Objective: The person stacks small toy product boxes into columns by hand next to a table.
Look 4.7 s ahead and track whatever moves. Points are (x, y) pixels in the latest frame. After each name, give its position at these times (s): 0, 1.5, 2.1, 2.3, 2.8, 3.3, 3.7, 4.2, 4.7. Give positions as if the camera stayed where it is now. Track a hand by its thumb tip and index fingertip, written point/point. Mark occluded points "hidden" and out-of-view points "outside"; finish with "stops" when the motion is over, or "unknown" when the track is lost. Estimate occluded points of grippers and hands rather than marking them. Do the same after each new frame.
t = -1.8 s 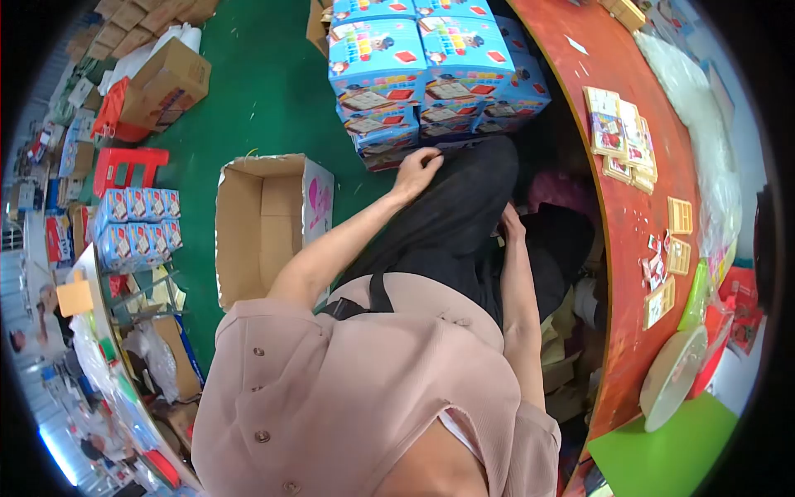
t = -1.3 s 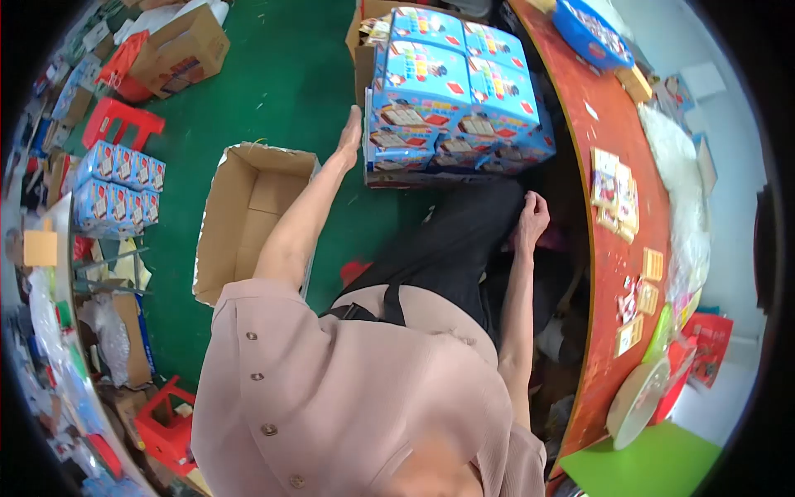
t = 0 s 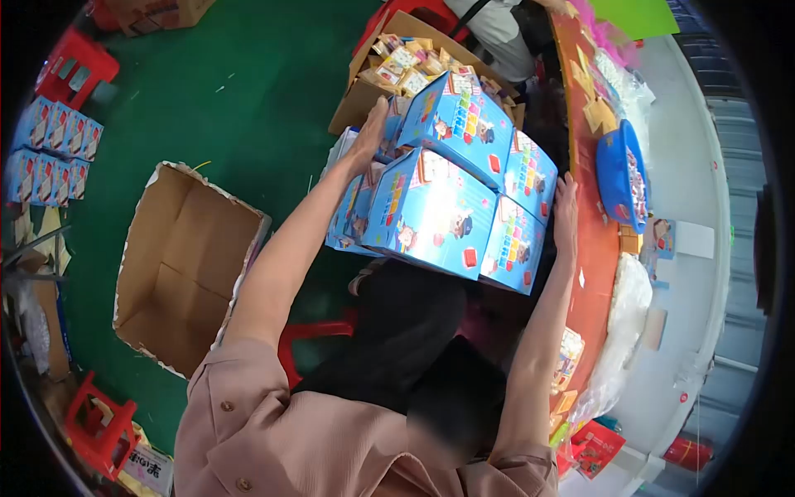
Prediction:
left hand: (382, 101)/(382, 103) (317, 219)/(345, 225) (339, 220)/(350, 220) (337, 243)/(331, 242) (364, 304)/(360, 264) (378, 303)/(382, 259) (388, 301)/(393, 257) (419, 316)/(435, 279) (454, 336)/(460, 301)
right hand: (574, 182)/(565, 171) (540, 310)/(522, 286) (487, 320)/(482, 301) (479, 323)/(478, 308) (472, 358)/(473, 344) (461, 375)/(465, 362) (451, 373)/(458, 360) stops

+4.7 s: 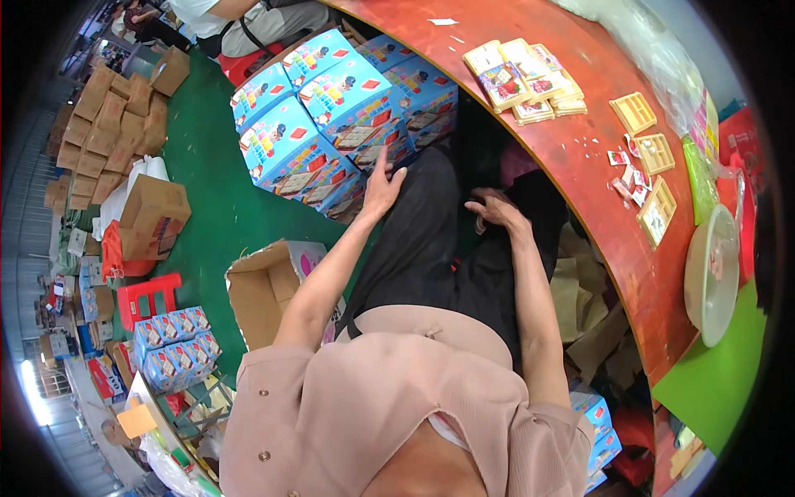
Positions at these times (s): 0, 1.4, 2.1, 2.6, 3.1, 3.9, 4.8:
open white cardboard carton with pink print: (278, 292) (278, 292) (285, 316) (291, 298) (297, 274) (308, 314) (275, 286)
left hand: (406, 172)/(384, 149) (358, 252)/(357, 251) (318, 316)/(324, 308) (342, 289)/(348, 286) (362, 263)/(366, 262) (350, 319)/(351, 320) (295, 272)/(295, 267)
right hand: (467, 205)/(474, 192) (466, 213)/(470, 203) (471, 220)/(471, 210) (475, 201)/(478, 190) (499, 381)/(501, 381) (557, 255)/(556, 248) (563, 252)/(565, 242)

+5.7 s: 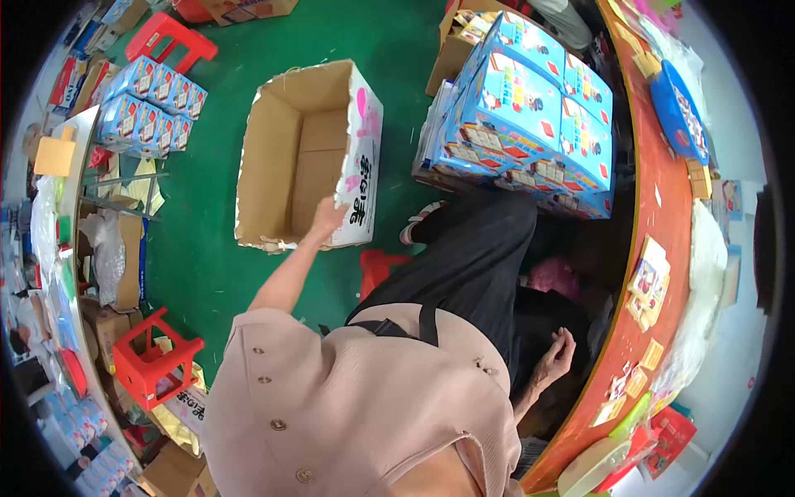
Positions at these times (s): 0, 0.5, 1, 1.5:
open white cardboard carton with pink print: (311, 159) (364, 114) (397, 121) (518, 153)
left hand: (347, 204)/(342, 203) (318, 152)/(318, 145) (346, 151)/(341, 139) (557, 266)/(563, 265)
right hand: (563, 337)/(564, 329) (558, 322)/(559, 314) (593, 348)/(599, 342) (599, 354)/(622, 342)

